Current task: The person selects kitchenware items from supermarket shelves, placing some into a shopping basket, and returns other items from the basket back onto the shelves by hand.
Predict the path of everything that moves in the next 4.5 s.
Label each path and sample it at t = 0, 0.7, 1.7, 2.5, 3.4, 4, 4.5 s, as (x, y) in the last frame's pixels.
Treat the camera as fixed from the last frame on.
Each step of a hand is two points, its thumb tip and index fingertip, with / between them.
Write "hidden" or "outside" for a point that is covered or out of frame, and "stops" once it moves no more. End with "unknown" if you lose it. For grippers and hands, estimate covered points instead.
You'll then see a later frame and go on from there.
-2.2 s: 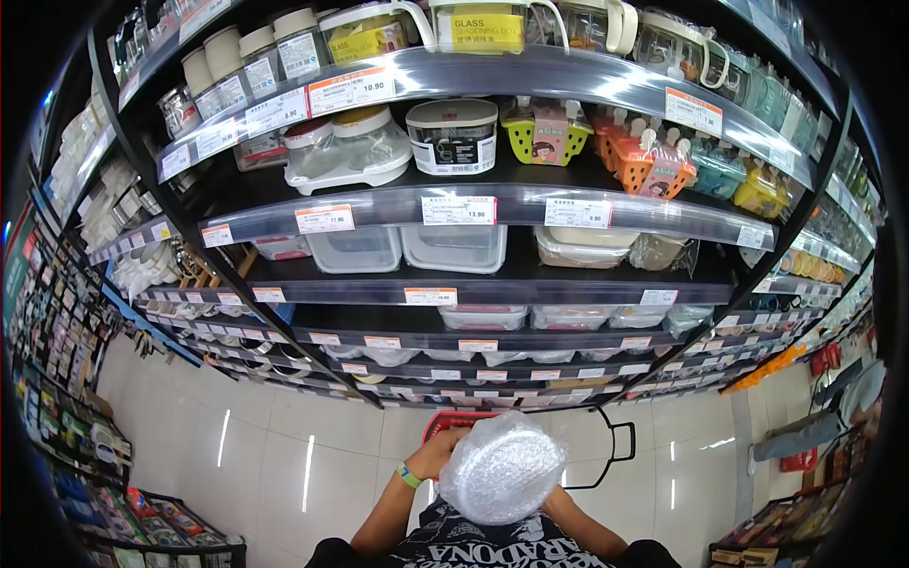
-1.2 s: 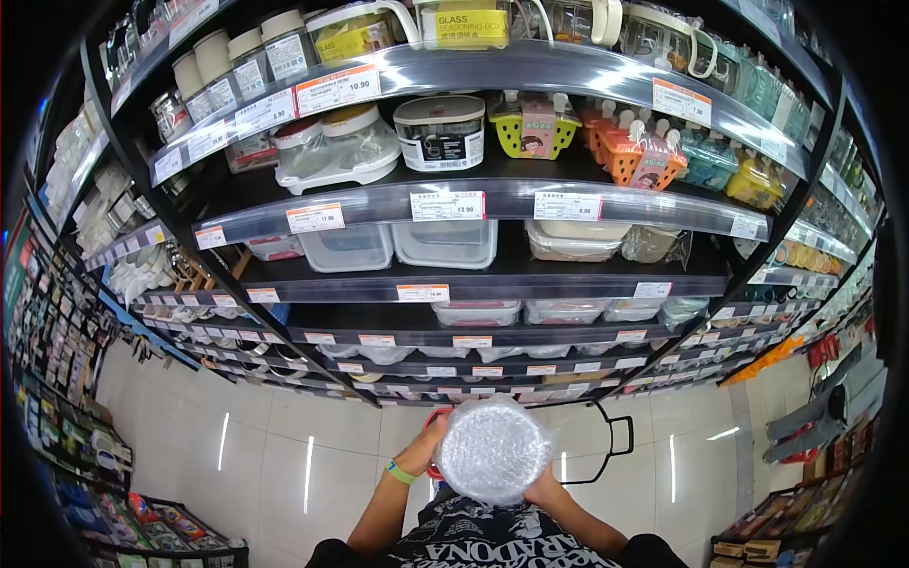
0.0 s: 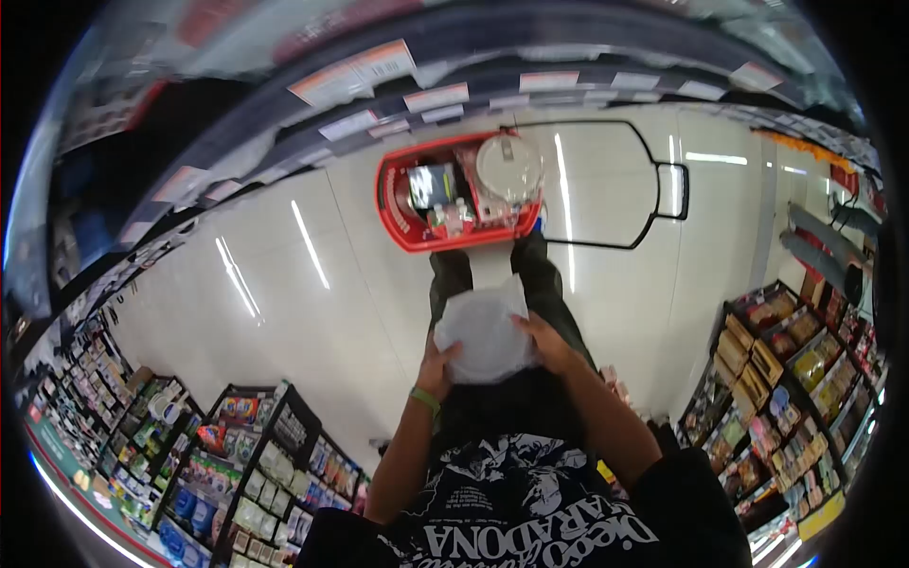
round bowl in bubble wrap: (484, 335) (423, 222) (420, 186) stops
left hand: (460, 344)/(454, 325) (400, 235)/(395, 226) (416, 260)/(416, 257) (516, 278)/(518, 287) (402, 346)/(401, 342) (356, 287)/(358, 280) (348, 211)/(348, 202)
right hand: (516, 321)/(509, 318) (429, 216)/(441, 206) (502, 249)/(504, 251) (616, 313)/(612, 307) (524, 329)/(542, 316) (535, 339)/(548, 334) (550, 312)/(563, 302)

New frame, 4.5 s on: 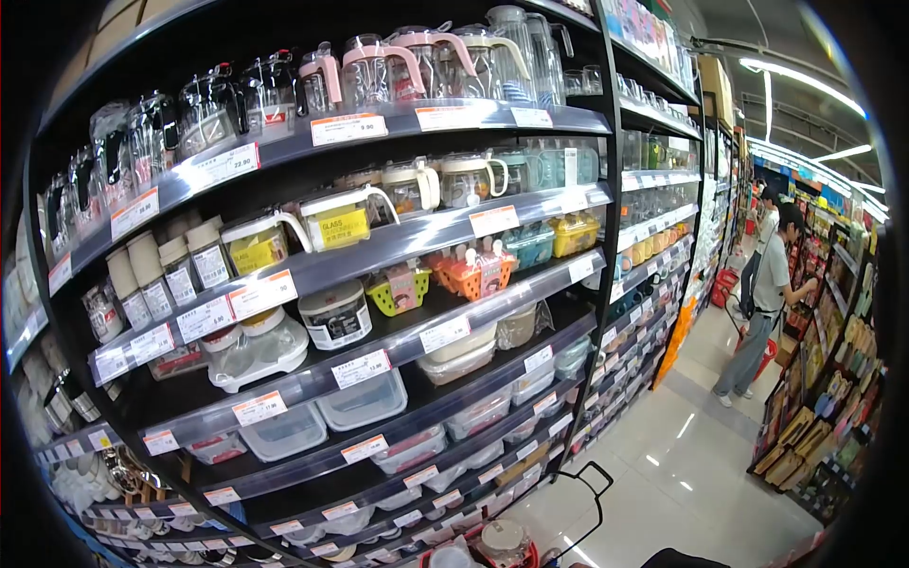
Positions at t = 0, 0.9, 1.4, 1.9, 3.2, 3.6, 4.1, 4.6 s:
left hand: (418, 540)/(417, 541) (401, 518)/(398, 518) (407, 512)/(403, 511) (399, 507)/(395, 506) outside outside outside outside
right hand: (540, 552)/(551, 552) (524, 551)/(532, 544) (529, 557)/(534, 548) (522, 563)/(524, 553) outside outside outside (569, 542)/(570, 547)

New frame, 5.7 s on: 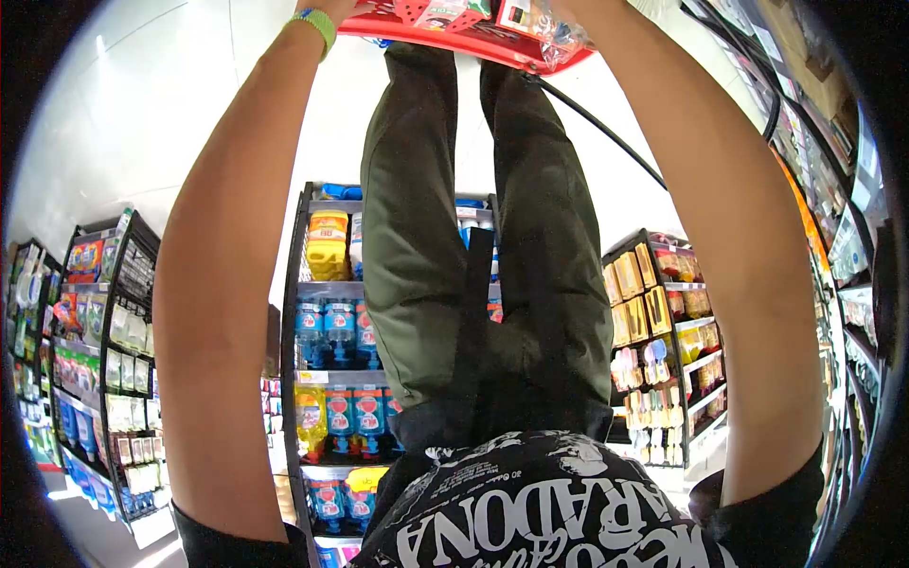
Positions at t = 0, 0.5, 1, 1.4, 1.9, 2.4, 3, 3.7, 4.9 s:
round bowl in bubble wrap: hidden hidden hidden (582, 166) (741, 316) (707, 318) (706, 314) (708, 307) (792, 473)

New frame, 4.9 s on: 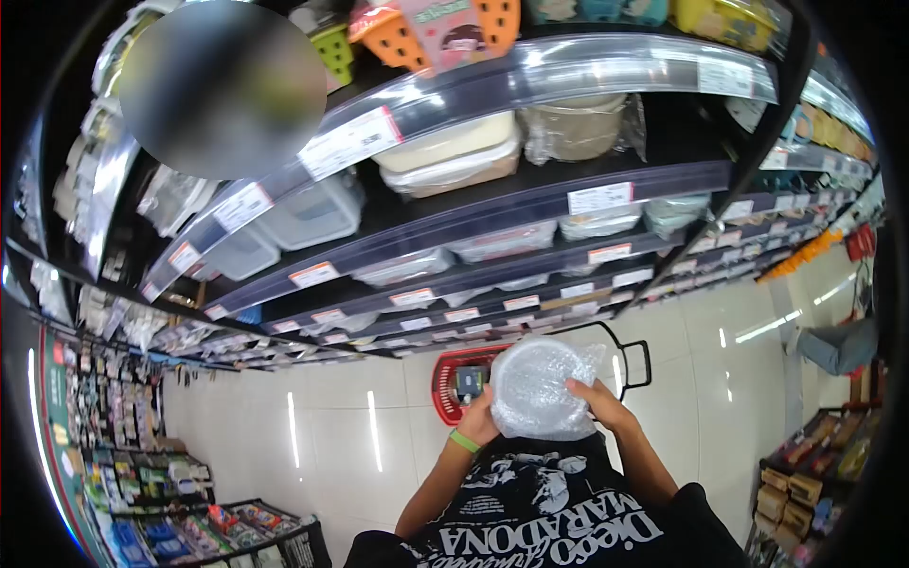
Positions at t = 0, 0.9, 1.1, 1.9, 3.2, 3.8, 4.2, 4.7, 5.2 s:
round bowl in bubble wrap: (541, 388) (503, 386) (508, 380) (520, 395) (518, 397) (524, 392) (549, 376) (591, 308) (553, 293)
left hand: (488, 385)/(513, 378) (455, 396)/(480, 381) (459, 393)/(484, 380) (468, 400)/(490, 389) (469, 401)/(489, 390) (489, 401)/(491, 378) (494, 392)/(503, 377) (495, 398)/(504, 384) (483, 406)/(493, 393)
right hand: (571, 382)/(562, 373) (560, 419)/(551, 423) (534, 418)/(535, 418) (556, 419)/(554, 432) (562, 408)/(560, 426) (564, 394)/(546, 370) (576, 373)/(564, 370) (608, 316)/(602, 311) (564, 297)/(555, 292)

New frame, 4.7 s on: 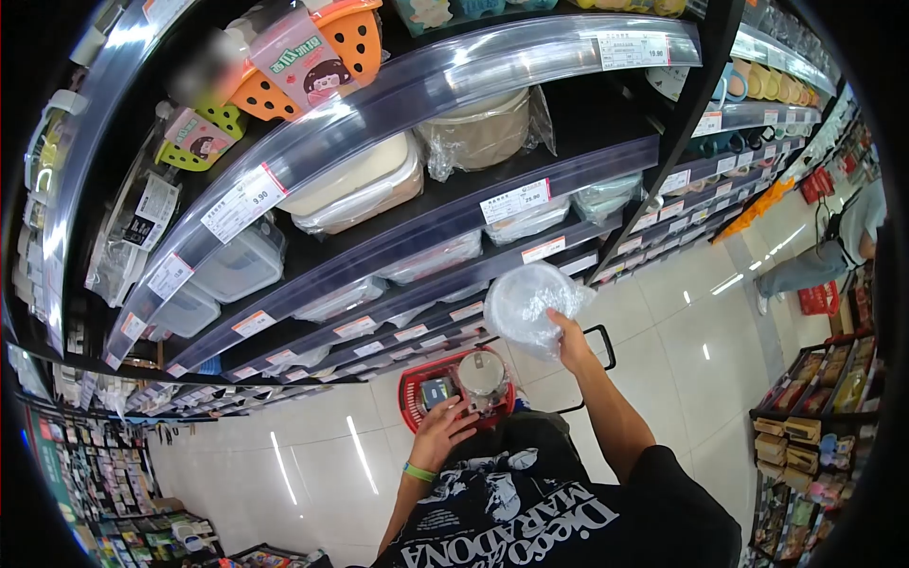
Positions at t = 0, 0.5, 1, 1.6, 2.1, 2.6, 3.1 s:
round bowl in bubble wrap: (534, 308) (493, 300) (472, 298) (457, 301) hidden hidden hidden
left hand: (449, 416)/(456, 399) (438, 424)/(447, 410) (436, 431)/(445, 417) (430, 435)/(438, 422) (435, 430)/(442, 418) (433, 435)/(439, 424) (433, 440)/(439, 428)
right hand: (552, 313)/(546, 308) (503, 303)/(495, 297) (469, 291)/(469, 287) (466, 275)/(466, 272) (467, 270)/(470, 264) (473, 266)/(467, 267) (477, 262)/(469, 264)

